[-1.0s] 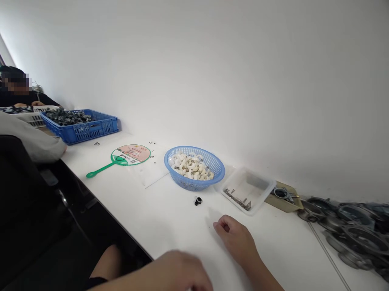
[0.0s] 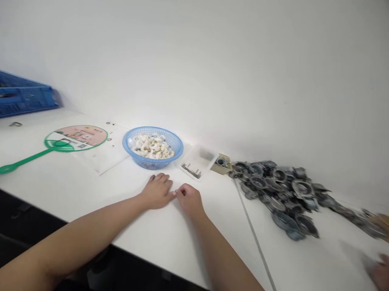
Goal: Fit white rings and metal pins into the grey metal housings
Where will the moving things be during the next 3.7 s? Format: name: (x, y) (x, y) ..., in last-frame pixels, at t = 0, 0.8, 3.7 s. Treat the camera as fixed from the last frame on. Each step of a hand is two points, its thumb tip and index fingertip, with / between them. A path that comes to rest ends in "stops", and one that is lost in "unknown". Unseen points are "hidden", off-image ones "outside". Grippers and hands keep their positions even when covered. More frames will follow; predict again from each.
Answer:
left hand: (173, 192)/(170, 186) (161, 189)/(170, 183) unknown

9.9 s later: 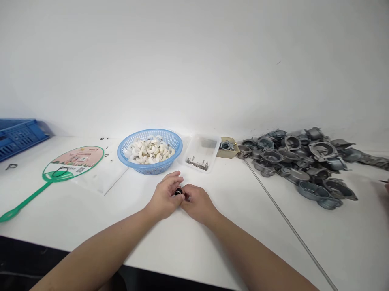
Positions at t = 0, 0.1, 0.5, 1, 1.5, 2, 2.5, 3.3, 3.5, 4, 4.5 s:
small black plastic part with a silver band: (179, 192) (179, 192) (182, 188) (182, 189) (180, 188) (180, 186) (181, 187) (183, 185) stops
left hand: (182, 197)/(183, 181) (182, 197)/(184, 181) (181, 195)/(183, 184) (179, 194)/(186, 187) (180, 192)/(182, 189) (180, 189)/(182, 186) (180, 192)/(183, 188) (180, 191)/(181, 189) (179, 189)/(180, 189) (178, 188)/(179, 192) (180, 189)/(180, 185)
right hand: (182, 199)/(186, 201) (182, 198)/(186, 201) (184, 195)/(186, 197) (183, 194)/(185, 196) (180, 192)/(181, 193) (184, 187)/(183, 186) (185, 188)/(184, 188) (187, 187)/(185, 185) (188, 185)/(186, 184) (187, 184)/(187, 185) (185, 183)/(186, 184)

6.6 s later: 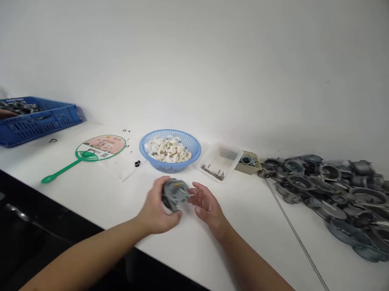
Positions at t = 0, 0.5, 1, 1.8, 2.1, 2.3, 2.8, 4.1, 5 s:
grey metal housing: (176, 194) (205, 190) (198, 190) (201, 198) (199, 199) (199, 198) (200, 198) (195, 203) (196, 202)
left hand: (175, 207)/(167, 177) (207, 206)/(196, 172) (196, 207)/(190, 167) (179, 173)/(178, 160) (171, 148)/(173, 143) (170, 154)/(177, 146) (169, 156)/(176, 153) (190, 193)/(190, 182) (190, 197)/(188, 182)
right hand: (196, 204)/(193, 183) (205, 201)/(206, 179) (197, 202)/(203, 180) (197, 204)/(200, 187) (198, 206)/(197, 188) (198, 205)/(198, 184) (199, 206)/(198, 185) (190, 213)/(191, 191) (190, 212)/(191, 190)

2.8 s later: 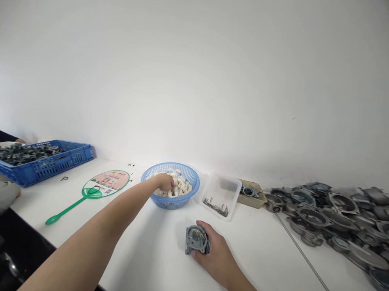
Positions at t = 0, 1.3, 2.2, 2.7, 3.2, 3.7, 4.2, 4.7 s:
grey metal housing: (197, 239) (191, 245) (192, 244) (194, 244) (190, 242) (188, 243) (188, 241) (187, 239)
white plastic ring: hidden (183, 227) (183, 229) (183, 229) (189, 238) stops
left hand: (167, 190)/(174, 188) (185, 232)/(186, 219) (187, 238)/(186, 220) (188, 239)/(188, 225) (193, 250)/(195, 229) (190, 252)/(192, 230) (190, 251)/(191, 225) (190, 250)/(190, 224)
right hand: (198, 250)/(195, 223) (188, 260)/(188, 230) (189, 259)/(187, 229) (190, 257)/(189, 230) (188, 257)/(185, 232) (191, 259)/(186, 236) (192, 258)/(189, 236) (191, 255)/(187, 222)

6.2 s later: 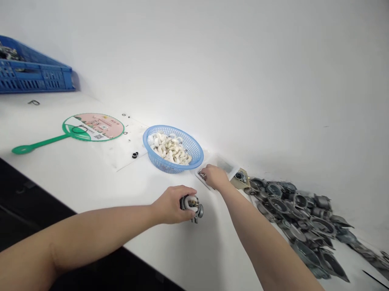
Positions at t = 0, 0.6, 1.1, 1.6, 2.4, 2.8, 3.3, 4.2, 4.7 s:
thin metal pin: hidden hidden hidden hidden (216, 168) (204, 213) (198, 210) stops
right hand: (207, 177)/(201, 174) (207, 179)/(203, 177) (206, 177)/(202, 174) (207, 177)/(201, 174) (219, 172)/(216, 170) (206, 217)/(206, 220) (200, 211)/(202, 212) (198, 212)/(200, 215) (197, 211)/(198, 214)

